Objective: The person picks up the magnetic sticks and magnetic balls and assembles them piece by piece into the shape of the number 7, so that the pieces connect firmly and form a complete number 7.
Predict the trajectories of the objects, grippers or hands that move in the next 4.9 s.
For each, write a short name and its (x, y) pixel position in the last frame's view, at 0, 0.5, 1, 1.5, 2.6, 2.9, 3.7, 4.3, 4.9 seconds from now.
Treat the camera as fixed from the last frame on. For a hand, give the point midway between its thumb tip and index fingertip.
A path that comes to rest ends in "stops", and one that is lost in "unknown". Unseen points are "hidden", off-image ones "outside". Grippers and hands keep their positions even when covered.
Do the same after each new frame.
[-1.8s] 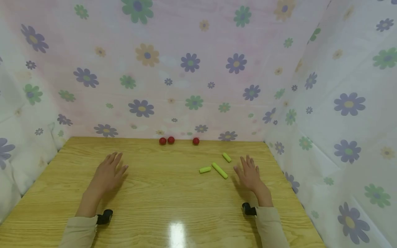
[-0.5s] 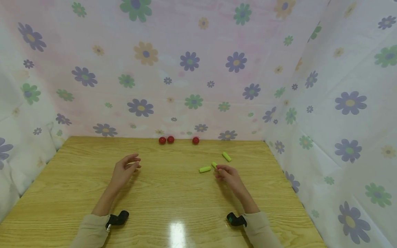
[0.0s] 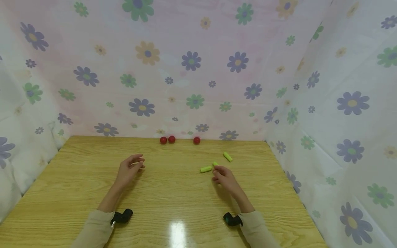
short lime-green magnetic stick: (206, 169) (206, 168) (205, 169) (202, 170) (200, 169) (200, 169) (199, 169) stops
left hand: (145, 159) (148, 157) (151, 155) (155, 150) (159, 141) (162, 137) (168, 138) (169, 143) (166, 147)
right hand: (218, 170) (216, 169) (213, 169) (209, 168) (207, 171) (207, 172) (206, 172) (207, 171) (204, 169)

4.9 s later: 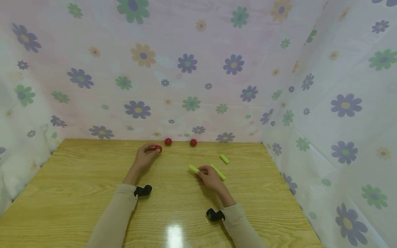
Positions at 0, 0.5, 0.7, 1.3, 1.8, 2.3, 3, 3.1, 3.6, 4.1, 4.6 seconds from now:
short lime-green magnetic stick: (194, 169) (192, 168) (192, 168) (191, 165) (189, 164) (187, 164) (185, 164) stops
red magnetic ball: (158, 149) (159, 153) (159, 154) (168, 158) (171, 161) stops
left hand: (162, 149) (161, 151) (162, 152) (172, 157) (174, 160) stops
right hand: (201, 171) (199, 169) (199, 169) (197, 166) (196, 165) (194, 164) (192, 163) stops

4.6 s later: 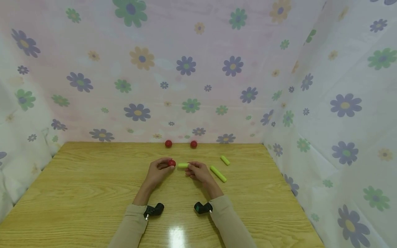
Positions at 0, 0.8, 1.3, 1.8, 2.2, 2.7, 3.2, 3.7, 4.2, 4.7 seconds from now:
right hand: (191, 165) (191, 166) (191, 165) (192, 165) (192, 166) (196, 165) (199, 161) (198, 158) (200, 154) (200, 149)

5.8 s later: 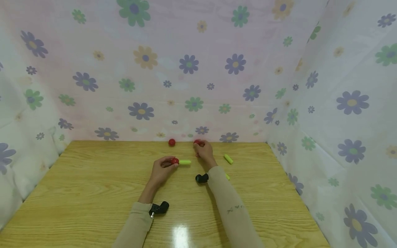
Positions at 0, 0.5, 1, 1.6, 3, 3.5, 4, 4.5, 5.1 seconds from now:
short lime-green magnetic stick: (185, 162) (184, 162) (184, 162) (183, 157) stops
red magnetic ball: (197, 143) (200, 143) (199, 147) (195, 151) (194, 151) stops
left hand: (180, 162) (180, 162) (180, 162) (178, 156) stops
right hand: (199, 144) (203, 143) (202, 147) (198, 150) stops

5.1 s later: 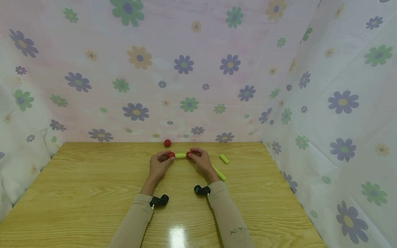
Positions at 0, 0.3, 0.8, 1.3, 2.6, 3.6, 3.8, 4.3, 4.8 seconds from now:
long lime-green magnetic stick: (219, 174) (219, 174) (219, 174) hidden (214, 174) (207, 176) (204, 178) (199, 179) (198, 178)
right hand: (193, 152) (193, 152) (196, 153) (202, 156) (217, 170) (209, 173) (206, 174) (202, 174) (200, 174)

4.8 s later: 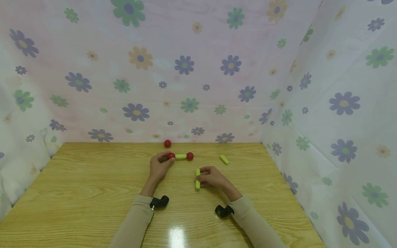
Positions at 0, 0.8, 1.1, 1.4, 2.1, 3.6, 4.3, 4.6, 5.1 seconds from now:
long lime-green magnetic stick: (198, 179) (192, 174) (190, 172) (188, 170) (188, 167) stops
right hand: (200, 175) (196, 171) (194, 169) (192, 168) (192, 165) (190, 167) (191, 171) (192, 174) (189, 181)

